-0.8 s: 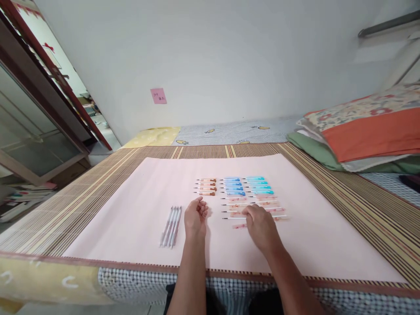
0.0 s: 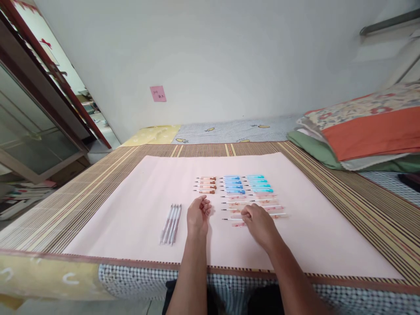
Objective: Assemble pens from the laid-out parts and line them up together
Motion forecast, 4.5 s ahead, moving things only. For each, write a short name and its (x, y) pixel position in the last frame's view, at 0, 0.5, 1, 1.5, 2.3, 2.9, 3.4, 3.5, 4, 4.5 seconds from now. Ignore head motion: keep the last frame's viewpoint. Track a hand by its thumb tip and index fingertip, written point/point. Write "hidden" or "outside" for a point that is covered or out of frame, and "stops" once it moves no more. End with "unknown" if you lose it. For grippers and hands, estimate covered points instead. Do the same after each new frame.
white pen refill: (233, 220) (233, 220) (233, 220) (225, 217) (221, 219) (231, 198) (230, 199) (233, 198) (228, 200) (226, 203)
clear pen tip section: (241, 215) (225, 207) (212, 202) (212, 201) (200, 199) (199, 198) (206, 200) (206, 200) (207, 200) (213, 201)
left hand: (203, 197)/(205, 196) (227, 202)/(224, 206) (210, 197)/(211, 200) (209, 198)/(210, 199) (196, 197)/(197, 197) (197, 197)/(197, 199) (203, 198)/(204, 201) (202, 198)/(203, 200) (204, 198)/(205, 200) (217, 200)/(215, 197)
right hand: (247, 216)/(242, 218) (231, 208)/(229, 209) (237, 212)/(234, 213) (233, 213)/(229, 220) (228, 216)/(224, 219) (231, 199)/(232, 198) (231, 199)/(231, 199) (234, 198)/(232, 198) (231, 200)/(231, 201) (229, 199)/(230, 188)

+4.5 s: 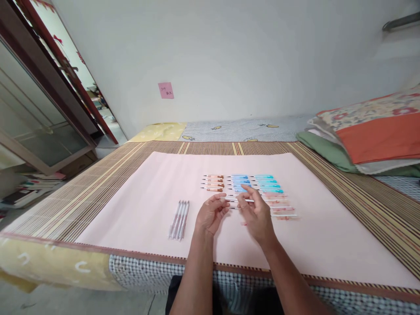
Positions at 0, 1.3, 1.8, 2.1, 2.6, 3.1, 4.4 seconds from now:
pink patterned pen barrel: (244, 224) (251, 224) (259, 198) (258, 197) (256, 198) (248, 201) (242, 201)
white pen refill: (236, 200) (219, 186) (222, 189) (227, 193) (229, 194) (230, 199) hidden
clear pen tip section: (222, 199) (208, 192) (210, 193) (214, 194) (216, 195) (217, 197) (222, 199)
left hand: (226, 198)/(224, 195) (207, 191)/(209, 192) (210, 191)/(210, 193) (213, 191)/(213, 194) (216, 191)/(214, 195) (223, 193)/(219, 202) (224, 193)/(222, 199)
right hand: (239, 197)/(240, 186) (258, 226)/(254, 226) (254, 197)/(253, 195) (252, 197)/(252, 194) (252, 199)/(251, 195) (245, 202)/(243, 199) (241, 201)/(242, 201)

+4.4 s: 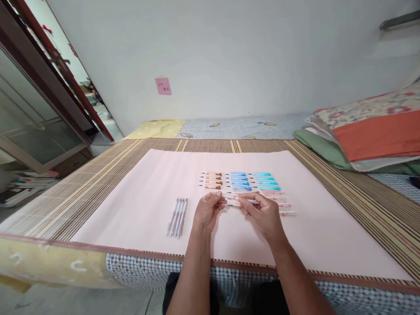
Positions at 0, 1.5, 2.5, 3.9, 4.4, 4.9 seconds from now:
pink patterned pen barrel: (240, 199) (240, 197) (238, 197) (224, 215) (204, 219) (190, 222)
clear pen tip section: (220, 197) (221, 195) (222, 194) (219, 193) (201, 199) (190, 205)
left hand: (223, 191)/(220, 197) (229, 195)/(226, 193) (225, 192)/(223, 190) (223, 193)/(221, 199) (161, 191)/(161, 191) (156, 195)/(156, 195)
right hand: (239, 199)/(240, 198) (243, 193)/(244, 200) (246, 192)/(243, 200) (222, 214)/(226, 211) (198, 221)/(202, 206) (187, 224)/(193, 205)

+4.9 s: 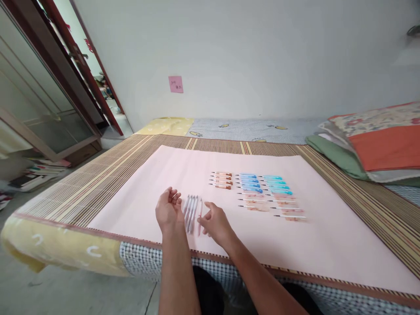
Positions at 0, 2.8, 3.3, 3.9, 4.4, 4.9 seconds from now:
left hand: (171, 189)/(170, 189) (182, 206)/(179, 207) (183, 209)/(180, 209) (181, 203)/(179, 207) (209, 182)/(209, 185) (223, 184)/(222, 186)
right hand: (198, 219)/(203, 202) (202, 218)/(196, 203) (200, 218)/(195, 205) (201, 229)/(195, 215) (265, 202)/(256, 199) (271, 210)/(260, 209)

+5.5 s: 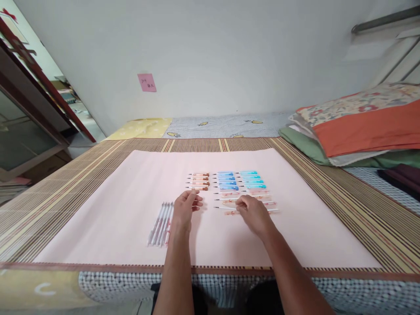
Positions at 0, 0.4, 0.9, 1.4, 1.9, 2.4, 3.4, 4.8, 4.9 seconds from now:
white pen refill: (228, 208) (228, 208) (228, 208) (226, 213) (225, 215) (230, 209) (234, 191) (217, 194) (217, 194)
clear pen tip section: (235, 204) (228, 207) (215, 199) (196, 192) (194, 192) (198, 192) (202, 194) stops
left hand: (197, 190)/(198, 193) (203, 191)/(204, 194) (214, 199)/(211, 201) (195, 188)/(193, 192) (195, 191)/(194, 192) (197, 191)/(196, 192) (204, 195)/(203, 195) (210, 198)/(208, 193) (210, 197)/(207, 192)
right hand: (240, 207)/(237, 208) (236, 209)/(234, 211) (220, 202)/(220, 199) (239, 213)/(236, 216) (238, 215)/(237, 218) (236, 210)/(236, 211) (239, 185)/(238, 189) (229, 190)/(221, 193) (231, 189)/(222, 191)

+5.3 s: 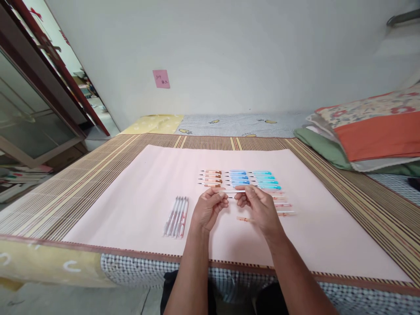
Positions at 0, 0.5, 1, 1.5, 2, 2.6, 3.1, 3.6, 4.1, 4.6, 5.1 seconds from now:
orange patterned pen barrel: (246, 219) (248, 219) (255, 190) (258, 187) (254, 191) (246, 194) (246, 193) stops
white pen refill: (234, 192) (220, 180) (226, 183) (230, 185) (231, 190) hidden hidden hidden hidden hidden hidden
clear pen tip section: (222, 192) (211, 189) (213, 188) (216, 189) (216, 190) (222, 192) stops
left hand: (227, 193)/(223, 193) (210, 185)/(210, 188) (213, 187)/(212, 189) (217, 187)/(215, 190) (220, 189)/(216, 191) (226, 194)/(223, 190) (227, 193)/(223, 190) (229, 195)/(224, 189) (230, 195)/(224, 189) (229, 192)/(224, 190) (228, 192)/(225, 186)
right hand: (246, 187)/(235, 189) (249, 218)/(251, 218) (252, 188)/(250, 189) (256, 186)/(254, 186) (250, 191)/(250, 191) (245, 193)/(245, 193) (244, 193)/(246, 194) (243, 192)/(245, 194) stops

